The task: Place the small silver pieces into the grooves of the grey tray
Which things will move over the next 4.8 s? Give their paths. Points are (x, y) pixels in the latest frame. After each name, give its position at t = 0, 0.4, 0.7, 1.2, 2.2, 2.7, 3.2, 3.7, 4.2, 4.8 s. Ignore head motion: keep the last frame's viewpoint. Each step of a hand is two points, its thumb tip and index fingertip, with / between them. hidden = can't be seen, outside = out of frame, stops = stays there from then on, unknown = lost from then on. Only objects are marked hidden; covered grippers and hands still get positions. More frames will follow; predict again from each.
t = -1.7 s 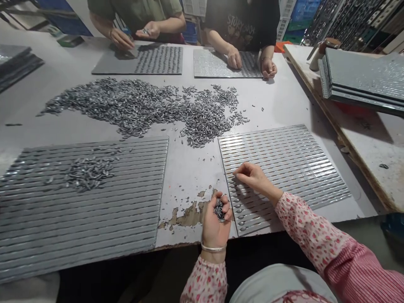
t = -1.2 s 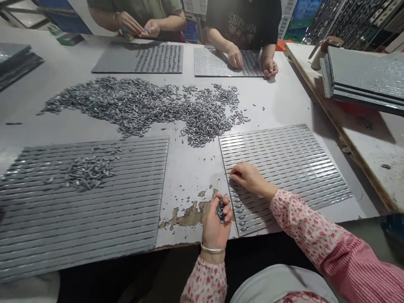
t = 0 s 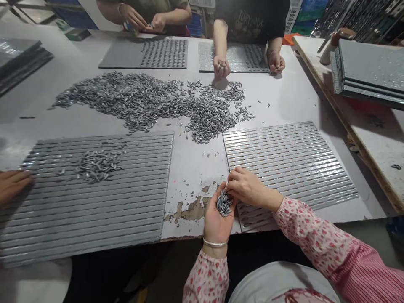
handful of small silver pieces: (223, 203) (224, 204) (222, 206) (223, 207) (227, 201) (201, 173) (208, 172) (211, 170) (219, 174) (213, 171)
small silver piece: hidden (226, 190) (237, 168) (232, 170) hidden hidden hidden hidden hidden hidden
small silver piece: hidden hidden hidden hidden (226, 184) (233, 153) (234, 166) (232, 168) hidden hidden
left hand: (220, 193)/(223, 184) (217, 193)/(223, 184) (221, 193)/(224, 188) (220, 194)/(221, 193) (225, 187)/(225, 188) (200, 162)/(201, 160) (207, 161)/(207, 160) (210, 160)/(211, 159) (220, 161)/(219, 163) (215, 163)/(216, 159)
right hand: (227, 190)/(229, 191) (227, 191)/(229, 192) (238, 168)/(238, 172) (232, 168)/(236, 168) (229, 186)/(229, 186) (233, 152)/(235, 155) (236, 165)/(235, 168) (232, 168)/(234, 168) (227, 165)/(227, 162) (233, 161)/(235, 162)

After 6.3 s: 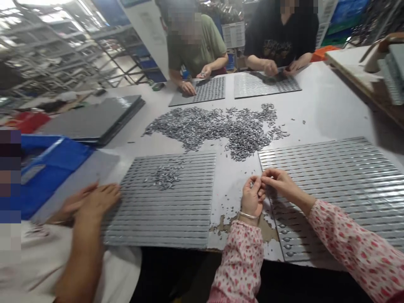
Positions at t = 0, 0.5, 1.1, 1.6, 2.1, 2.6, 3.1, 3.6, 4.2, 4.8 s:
handful of small silver pieces: (258, 193) (248, 188) (251, 187) (251, 188) (254, 188) (252, 188) (254, 188) (256, 188) (252, 187) (251, 186)
small silver piece: (261, 178) (271, 171) (266, 174) hidden hidden hidden hidden hidden hidden hidden
left hand: (260, 179)/(257, 181) (248, 179)/(249, 177) (251, 179)/(251, 176) (245, 179)/(249, 170) (252, 179)/(254, 171) (253, 180)/(253, 175) (255, 178)/(255, 177) (256, 176)/(257, 173) (252, 178)/(255, 172) (245, 179)/(247, 172)
right hand: (260, 179)/(262, 181) (274, 172)/(271, 173) (268, 173)/(266, 174) (254, 185)/(252, 181) (256, 179)/(256, 179) (267, 166)/(268, 168) (265, 169)/(267, 171) (260, 178)/(258, 178) (267, 165)/(268, 168) (260, 173)/(262, 174)

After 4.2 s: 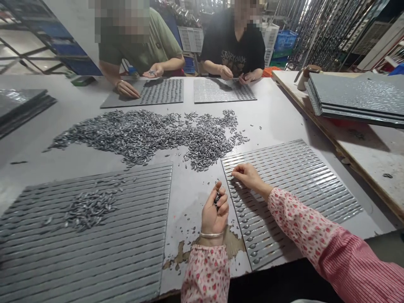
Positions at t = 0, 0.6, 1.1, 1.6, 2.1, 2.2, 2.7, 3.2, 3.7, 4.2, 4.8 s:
small silver piece: hidden hidden (221, 187) (231, 165) (228, 171) (228, 172) hidden hidden hidden hidden hidden
left hand: (217, 190)/(219, 183) (209, 192)/(211, 184) (208, 192)/(209, 182) (216, 191)/(216, 186) (219, 189)/(219, 186) (219, 189)/(219, 187) (218, 189)/(219, 189) (216, 190)/(218, 186) (219, 189)/(219, 187) (217, 188)/(218, 189) (220, 190)/(220, 188)
right hand: (231, 173)/(233, 176) (224, 184)/(226, 184) (223, 187)/(222, 187) (235, 168)/(231, 168) (228, 170)/(231, 172) (229, 171)/(232, 172) (222, 185)/(221, 183) (232, 166)/(230, 167) (227, 168)/(227, 169) (220, 189)/(222, 190) (227, 164)/(228, 166)

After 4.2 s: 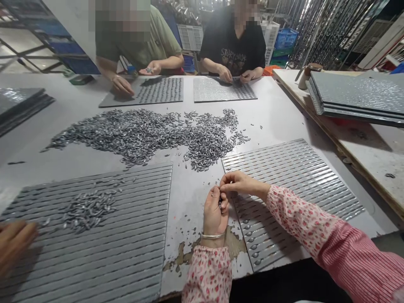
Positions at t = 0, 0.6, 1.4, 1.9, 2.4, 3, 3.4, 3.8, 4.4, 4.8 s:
handful of small silver pieces: (220, 202) (221, 204) (221, 204) (219, 202) (220, 205) (219, 200) (218, 200) (217, 208) (278, 297) outside
left hand: (218, 188)/(219, 189) (221, 190)/(221, 188) (220, 189)/(217, 189) (217, 190)/(218, 189) (219, 188)/(219, 191) (216, 190)/(219, 188) (218, 191)/(219, 186) (216, 195)/(216, 191) (278, 270)/(272, 263) (275, 277)/(273, 266)
right hand: (221, 189)/(223, 190) (228, 164)/(229, 166) (222, 187)/(223, 187) (228, 159)/(229, 162) (222, 173)/(222, 174) (226, 157)/(227, 159) (226, 156)/(230, 157) (260, 188)/(259, 177) (289, 266)/(284, 259) (289, 254)/(287, 251)

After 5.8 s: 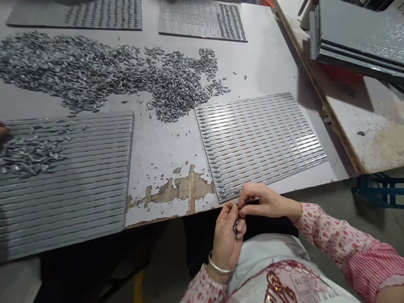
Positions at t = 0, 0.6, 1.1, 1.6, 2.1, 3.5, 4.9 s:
handful of small silver pieces: (236, 227) (234, 225) (234, 229) (233, 220) (233, 227) (234, 228) (229, 221)
left hand: (236, 206)/(236, 207) (235, 209)/(239, 203) (238, 209)/(238, 205) (233, 203)/(234, 198) (235, 205)/(235, 202) (236, 207)/(236, 205) (229, 201)/(230, 200)
right hand: (242, 213)/(242, 208) (237, 184)/(236, 188) (234, 187)/(237, 188) (238, 179)/(239, 182) (240, 174)/(238, 174) (232, 181)/(236, 181) (230, 177)/(232, 178)

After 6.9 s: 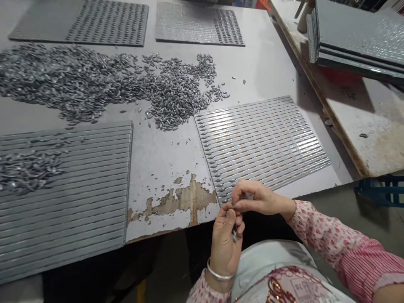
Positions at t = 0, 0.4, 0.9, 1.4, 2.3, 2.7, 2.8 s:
handful of small silver pieces: (234, 233) (232, 232) (230, 222) stops
left hand: (231, 208)/(232, 205) (230, 209)/(233, 208) (219, 205)/(228, 193) (226, 208)/(230, 204) (227, 203)/(231, 199) (226, 206)/(229, 205) (226, 207)/(229, 200)
right hand: (237, 203)/(237, 202) (230, 176)/(231, 177) (230, 203)/(229, 199) (235, 173)/(235, 174) (233, 201)/(235, 201) (225, 165)/(231, 167) (225, 165)/(231, 167)

